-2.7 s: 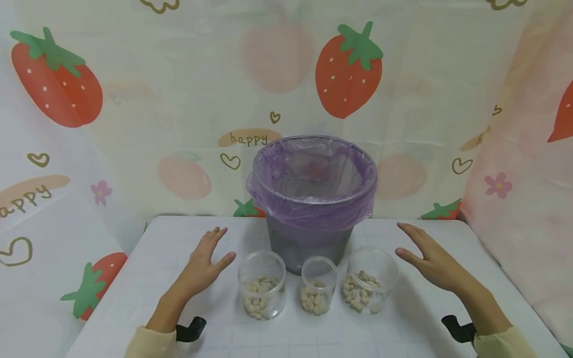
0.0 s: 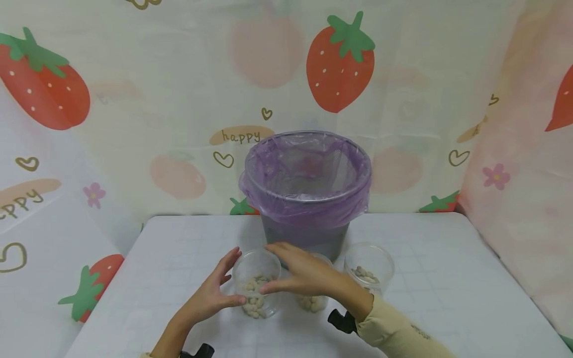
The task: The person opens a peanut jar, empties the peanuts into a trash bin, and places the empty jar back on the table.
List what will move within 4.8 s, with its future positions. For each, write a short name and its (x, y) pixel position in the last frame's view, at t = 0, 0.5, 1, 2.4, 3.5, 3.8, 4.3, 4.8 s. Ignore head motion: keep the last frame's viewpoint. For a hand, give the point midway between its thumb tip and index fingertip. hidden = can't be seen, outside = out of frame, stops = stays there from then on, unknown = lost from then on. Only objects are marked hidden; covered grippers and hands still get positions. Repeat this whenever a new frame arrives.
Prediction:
clear plastic peanut jar: (258, 286) (257, 287) (257, 287) (254, 278) (263, 263) (267, 259) (280, 257) (299, 257)
clear round plastic lid: (257, 270) (256, 270) (256, 270) (250, 258) (259, 241) (265, 236) (278, 234) (298, 232)
left hand: (244, 264) (245, 267) (249, 269) (243, 257) (251, 246) (254, 243) (268, 241) (286, 241)
right hand: (262, 260) (260, 262) (263, 265) (259, 252) (270, 245) (275, 241) (287, 240) (307, 239)

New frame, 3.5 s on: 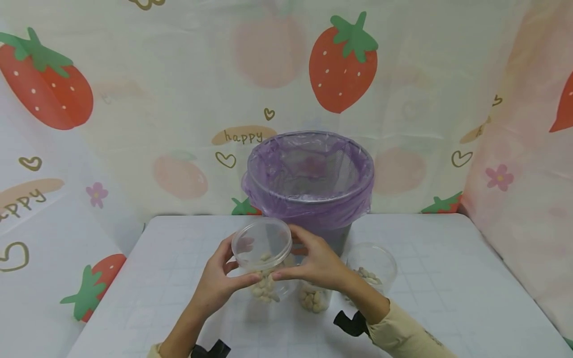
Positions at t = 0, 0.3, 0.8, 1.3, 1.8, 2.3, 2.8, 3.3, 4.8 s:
clear plastic peanut jar: (265, 264) (270, 260) (282, 258) (302, 257) (314, 262) (311, 265) stops
clear round plastic lid: (261, 242) (267, 237) (280, 234) (301, 232) (316, 237) (312, 240) stops
left hand: (253, 246) (257, 243) (271, 242) (289, 241) (300, 244) (298, 248) stops
right hand: (272, 245) (278, 242) (290, 240) (309, 240) (322, 244) (319, 247) (319, 247) (320, 247) (329, 237)

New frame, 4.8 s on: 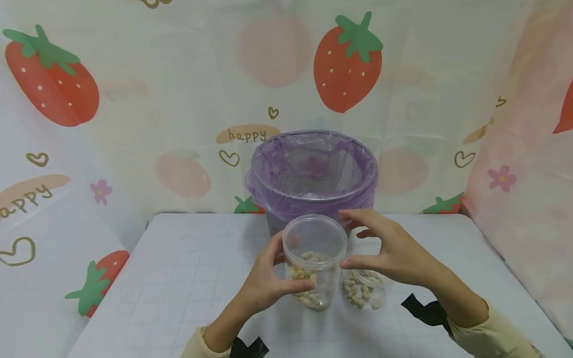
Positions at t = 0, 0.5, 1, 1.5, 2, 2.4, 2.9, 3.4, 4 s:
clear plastic peanut jar: (313, 265) (318, 266) (321, 268) (320, 270) (320, 270) (319, 270) (320, 275) (318, 268) (319, 267)
clear round plastic lid: (314, 240) (319, 241) (324, 243) (323, 246) (324, 246) (323, 247) (323, 255) (321, 244) (322, 240)
left hand: (301, 248) (306, 249) (309, 251) (310, 253) (312, 253) (311, 252) (311, 258) (309, 252) (311, 252)
right hand: (333, 235) (318, 233) (304, 241) (303, 242) (304, 243) (303, 243) (311, 259) (301, 252) (301, 240)

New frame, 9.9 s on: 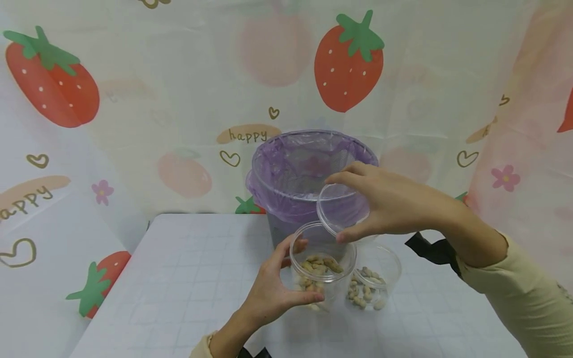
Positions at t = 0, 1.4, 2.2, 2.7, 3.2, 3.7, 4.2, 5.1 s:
clear round plastic lid: (347, 211) (435, 166) (430, 194) (424, 208) (421, 222) (419, 234) (418, 239) (418, 242)
right hand: (324, 209) (406, 163) (405, 189) (403, 202) (400, 215) (398, 225) (398, 229) (397, 233)

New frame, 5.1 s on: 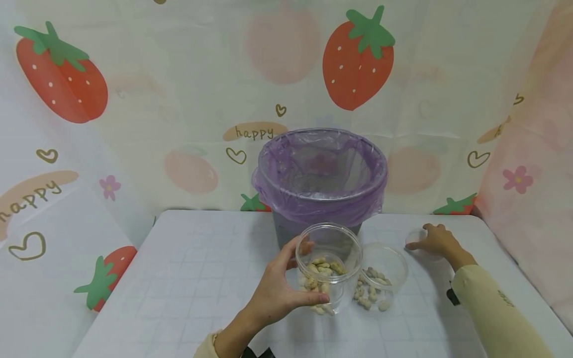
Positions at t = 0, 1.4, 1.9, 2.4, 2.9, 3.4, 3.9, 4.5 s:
right hand: (404, 234) (403, 235) (407, 226) (407, 212) (405, 198) (408, 181) (399, 169) (381, 163)

